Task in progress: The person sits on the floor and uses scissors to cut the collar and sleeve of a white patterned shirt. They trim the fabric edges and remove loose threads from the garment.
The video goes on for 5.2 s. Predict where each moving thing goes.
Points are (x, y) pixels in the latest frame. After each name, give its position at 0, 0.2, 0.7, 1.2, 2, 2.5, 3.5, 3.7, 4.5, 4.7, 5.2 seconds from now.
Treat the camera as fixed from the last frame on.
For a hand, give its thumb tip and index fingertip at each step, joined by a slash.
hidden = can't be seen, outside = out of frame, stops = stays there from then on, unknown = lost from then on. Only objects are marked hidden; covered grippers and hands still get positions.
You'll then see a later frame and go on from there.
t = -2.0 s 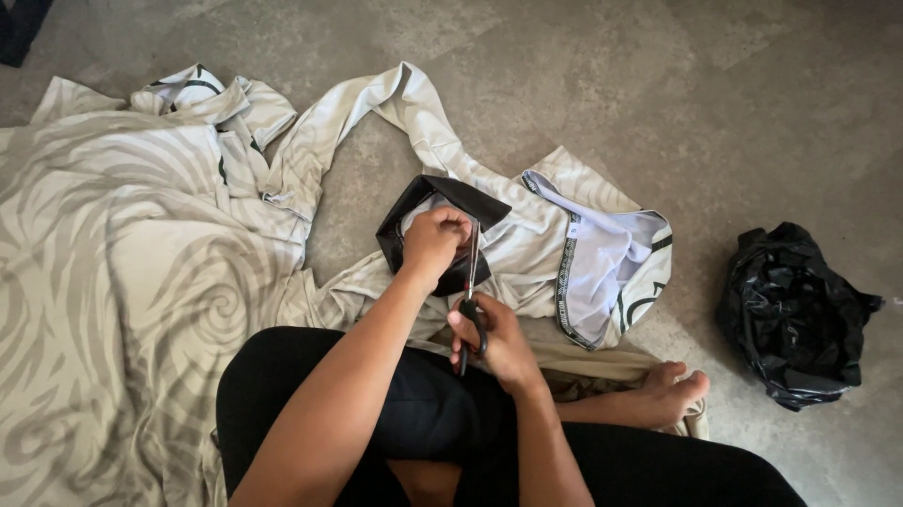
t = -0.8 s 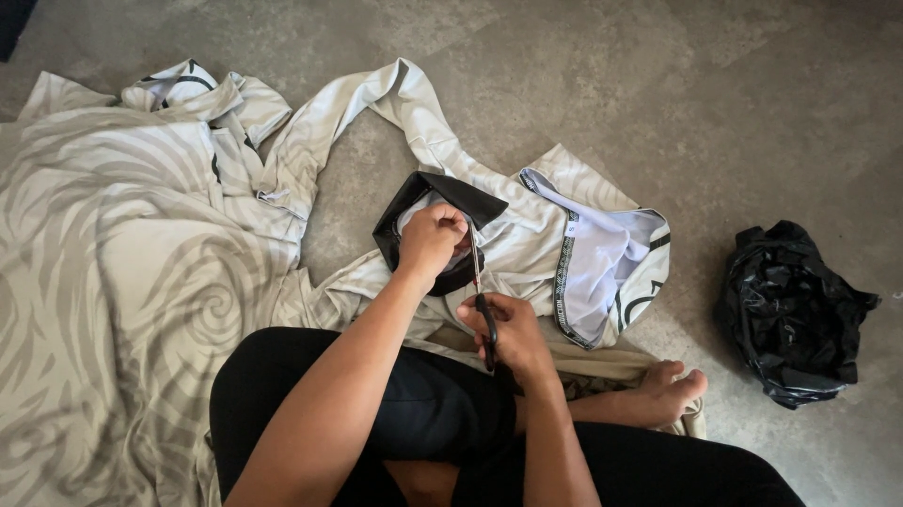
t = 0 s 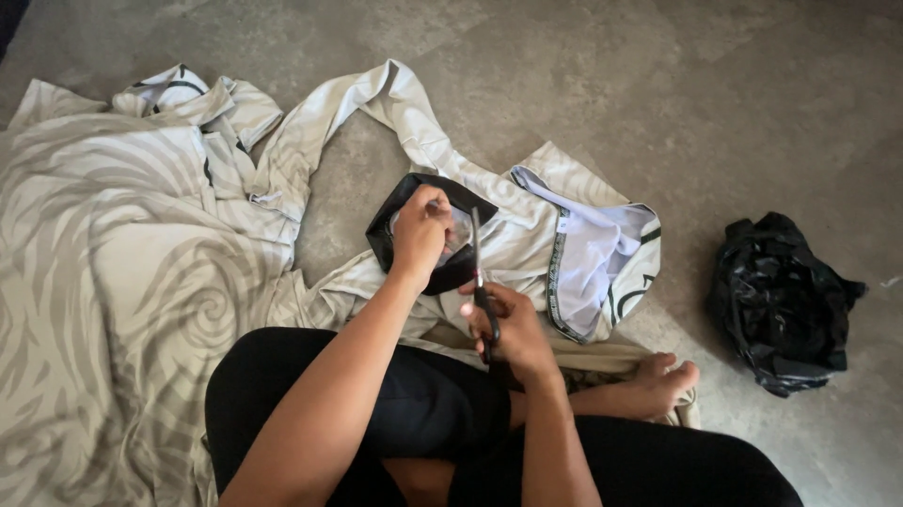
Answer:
red and black scissors: (480, 282) (556, 270) (799, 346) (714, 311) (519, 269) (484, 224) (528, 230) (533, 229) (440, 282) (443, 279) (446, 277)
white patterned shirt with black collar: (471, 237) (471, 237) (471, 237) (471, 237) (464, 237) (452, 252) (464, 254) (466, 253) (464, 247) stops
left hand: (447, 212)/(453, 214) (513, 239)/(519, 241) (787, 309)/(801, 293) (638, 251)/(658, 240) (441, 200)/(447, 197) (461, 220)/(458, 225) (448, 208)/(449, 209) (434, 219)/(434, 229) (433, 204)/(440, 204) (431, 202)/(440, 204) (427, 197)/(437, 200)
right hand: (460, 306)/(464, 291) (529, 291)/(532, 277) (757, 337)/(765, 332) (658, 302)/(668, 293) (490, 303)/(516, 272) (460, 247)/(496, 212) (488, 246)/(513, 225) (495, 247)/(518, 229) (440, 302)/(424, 294) (439, 295)/(425, 293) (441, 293)/(428, 292)

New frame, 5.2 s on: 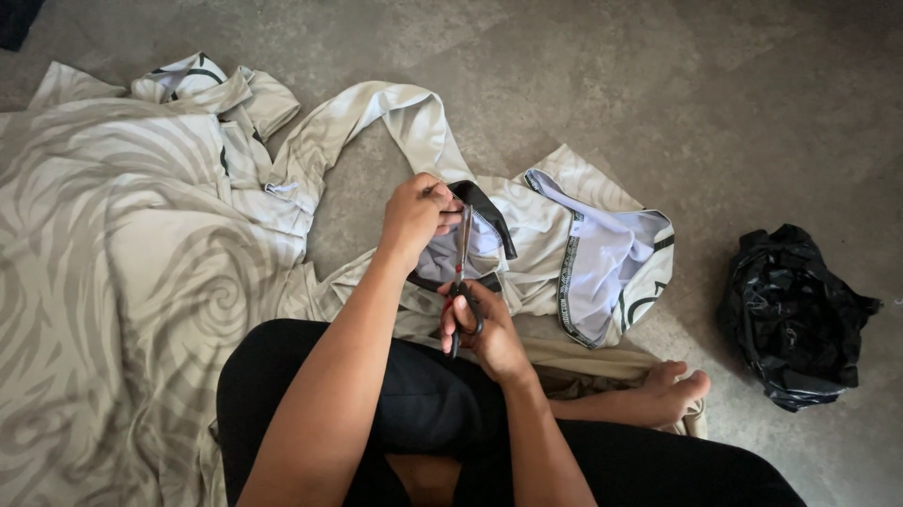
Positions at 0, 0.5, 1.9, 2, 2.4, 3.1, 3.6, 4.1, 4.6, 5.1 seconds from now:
red and black scissors: (460, 276) (462, 273) (463, 268) (463, 269) (465, 266) (466, 264) (475, 267) (684, 293) (844, 428) (733, 355)
left hand: (444, 195)/(454, 199) (438, 183)/(450, 193) (447, 193)/(454, 202) (446, 192)/(454, 200) (446, 195)/(455, 204) (446, 196)/(453, 203) (447, 190)/(457, 197) (620, 263)/(620, 249) (833, 332)/(813, 337) (723, 282)/(742, 263)
right hand: (455, 293)/(440, 291) (462, 288)/(441, 285) (460, 281)/(438, 279) (460, 284)/(438, 281) (462, 279)/(440, 278) (461, 279)/(442, 276) (473, 279)/(455, 271) (657, 303)/(654, 292) (828, 413)/(812, 399) (715, 345)/(711, 338)

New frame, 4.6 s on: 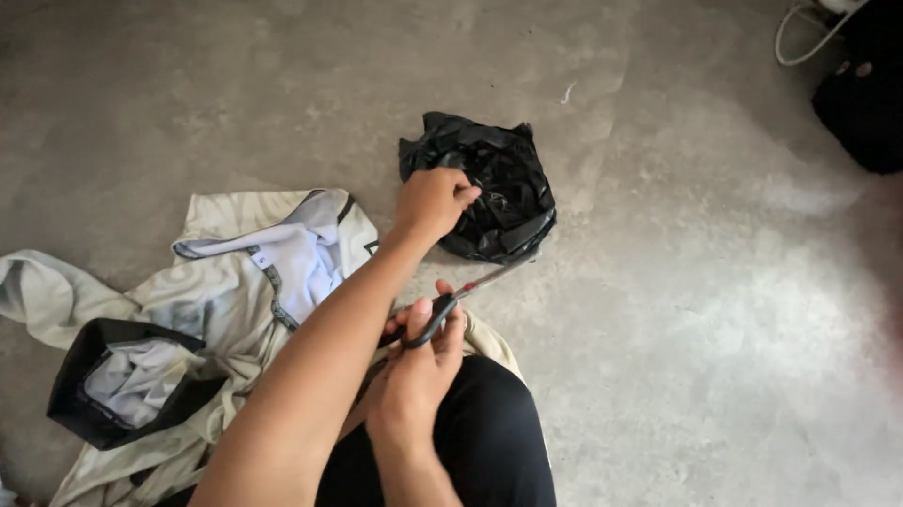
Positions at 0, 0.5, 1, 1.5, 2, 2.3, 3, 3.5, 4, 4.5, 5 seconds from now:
red and black scissors: (460, 292) (371, 291) (227, 328) (195, 337) (191, 346) (174, 352) (182, 343) (177, 347) (179, 341) (160, 356) (119, 479)
left hand: (476, 186)/(471, 200) (349, 224)/(348, 197) (61, 414)/(62, 393) (147, 423)/(128, 400) (166, 413)/(155, 384) (162, 409)/(153, 398) (152, 409)/(140, 397) (130, 392)/(138, 383) (112, 396)/(125, 388) (125, 388)/(135, 379) (99, 380)/(122, 376)
right hand: (425, 298)/(433, 283) (337, 302)/(354, 289) (195, 374)/(223, 331) (178, 372)/(196, 329) (175, 387)/(198, 344) (148, 396)/(177, 353) (155, 380)/(182, 353) (147, 387)/(174, 352) (152, 385)/(179, 350) (130, 405)/(169, 353) (111, 504)/(137, 505)

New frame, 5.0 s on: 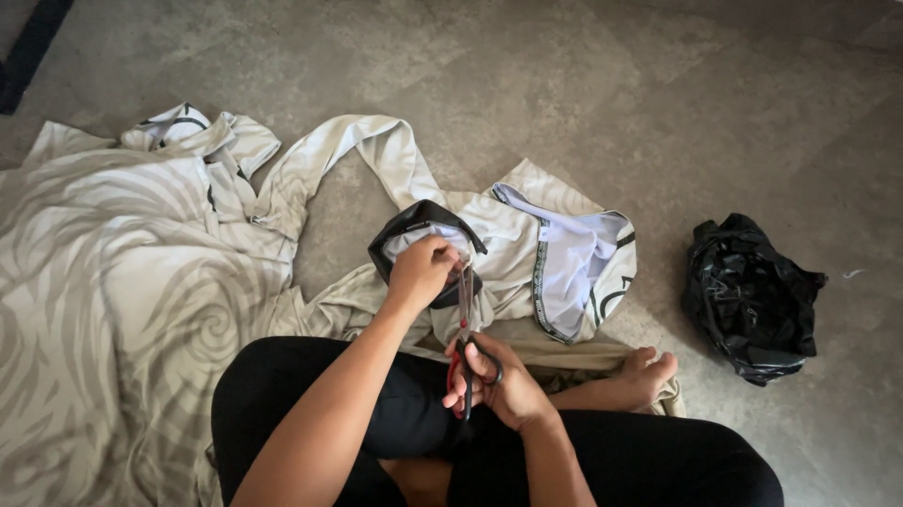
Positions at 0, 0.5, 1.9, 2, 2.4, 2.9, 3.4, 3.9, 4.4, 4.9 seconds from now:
red and black scissors: (464, 331) (465, 324) (466, 327) (465, 328) (468, 327) (451, 340) (450, 334) (451, 325) stops
right hand: (467, 346)/(450, 355) (467, 335)/(451, 349) (466, 332)/(449, 350) (465, 332)/(448, 351) (464, 338)/(450, 349) (475, 356)/(437, 377) (467, 330)/(431, 360) (493, 319)/(432, 349) stops

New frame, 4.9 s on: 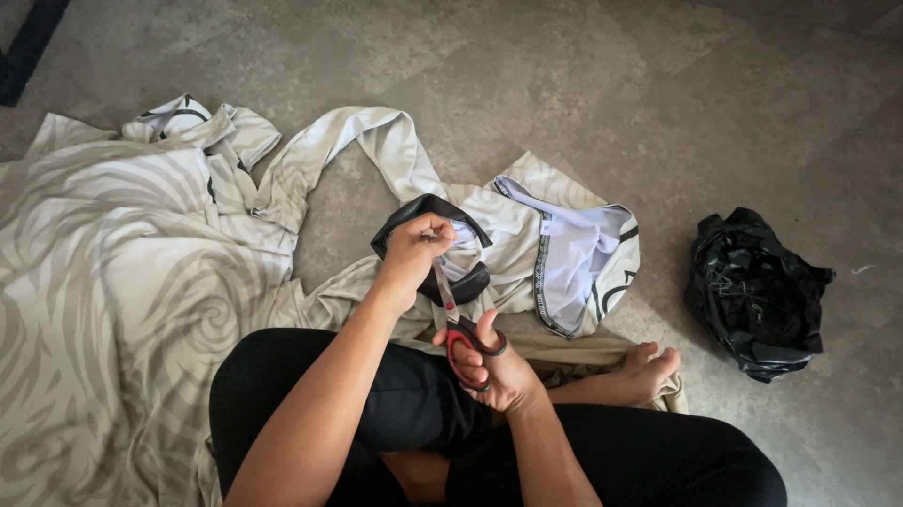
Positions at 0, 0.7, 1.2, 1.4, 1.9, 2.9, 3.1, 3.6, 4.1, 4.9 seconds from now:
red and black scissors: (450, 310) (497, 303) (736, 328) (802, 319) (771, 304) (548, 281) (538, 277) (506, 268) stops
left hand: (453, 235)/(455, 238) (465, 250)/(464, 242) (690, 297)/(685, 291) (770, 297)/(773, 292) (768, 280)/(825, 239) (477, 312)/(461, 267) (473, 298)/(460, 266) (475, 278)/(460, 265) (456, 262)/(455, 264) (460, 259)/(459, 269)
right hand: (495, 309)/(437, 336) (506, 308)/(470, 316) (689, 349)/(693, 326) (758, 343)/(774, 315) (742, 331)/(758, 312) (528, 309)/(562, 277) (512, 303)/(537, 276) (481, 279)/(501, 258) stops

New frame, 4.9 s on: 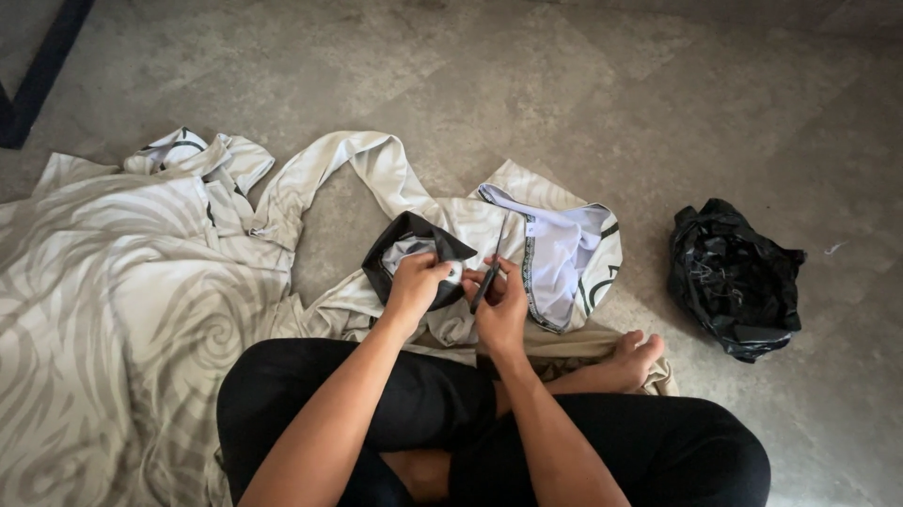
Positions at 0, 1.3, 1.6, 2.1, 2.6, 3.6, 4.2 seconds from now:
red and black scissors: (494, 268) (521, 253) (507, 265) (443, 312) (445, 307) stops
left hand: (448, 265)/(448, 275) (463, 274)/(463, 271) (455, 265)/(455, 261) (421, 243)/(421, 239) (423, 237)/(423, 236) (426, 239)/(426, 238) (418, 234)/(419, 238)
right hand: (463, 281)/(487, 259) (480, 274)/(505, 254) (483, 274)/(496, 258) (439, 322)/(434, 333) (461, 307)/(450, 333) (480, 307)/(438, 322) (483, 306)/(439, 328)

